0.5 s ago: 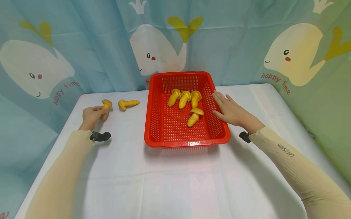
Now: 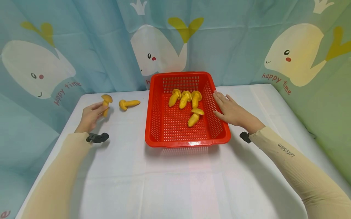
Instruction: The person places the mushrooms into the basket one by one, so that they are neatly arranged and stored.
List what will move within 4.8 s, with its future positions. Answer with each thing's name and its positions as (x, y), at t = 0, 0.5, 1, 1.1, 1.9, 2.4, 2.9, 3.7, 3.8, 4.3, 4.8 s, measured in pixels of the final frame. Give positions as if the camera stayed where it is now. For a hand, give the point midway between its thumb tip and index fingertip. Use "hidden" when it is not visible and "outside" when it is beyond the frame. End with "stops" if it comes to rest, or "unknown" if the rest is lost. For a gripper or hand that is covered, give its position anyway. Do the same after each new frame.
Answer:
yellow toy mushroom: (106, 104) (109, 103) (116, 95) (118, 94) (129, 91) (139, 85) (154, 85) (177, 94) (179, 95) (183, 103) (185, 106)
left hand: (105, 104) (109, 101) (114, 96) (116, 95) (128, 90) (138, 86) (153, 86) (176, 94) (178, 95) (182, 103) (184, 105)

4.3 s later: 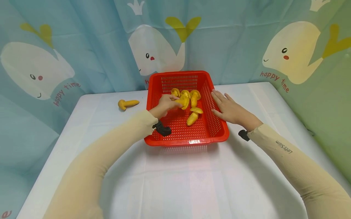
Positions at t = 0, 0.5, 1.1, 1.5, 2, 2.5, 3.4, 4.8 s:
yellow toy mushroom: (182, 102) (184, 105) (185, 108) (182, 115) stops
left hand: (180, 102) (183, 105) (183, 111) (181, 114) (183, 112) (184, 114) (181, 110) (136, 79)

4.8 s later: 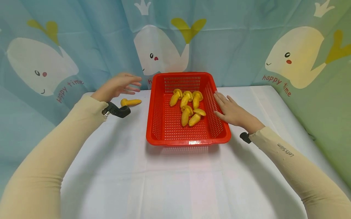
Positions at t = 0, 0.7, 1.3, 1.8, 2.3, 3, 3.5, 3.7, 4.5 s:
left hand: (141, 78) (129, 94) (130, 100) (129, 102) (126, 106) (125, 107) stops

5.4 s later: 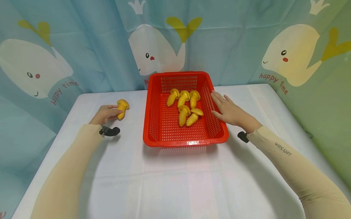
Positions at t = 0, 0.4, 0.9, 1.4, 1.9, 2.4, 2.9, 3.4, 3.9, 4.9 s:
yellow toy mushroom: (122, 109) (120, 105) (119, 98) (128, 90) (148, 89) (168, 93) (173, 98) (175, 107) (173, 111) (173, 114)
left hand: (119, 109) (118, 106) (119, 97) (127, 90) (147, 90) (166, 93) (173, 98) (173, 107) (173, 112) (172, 114)

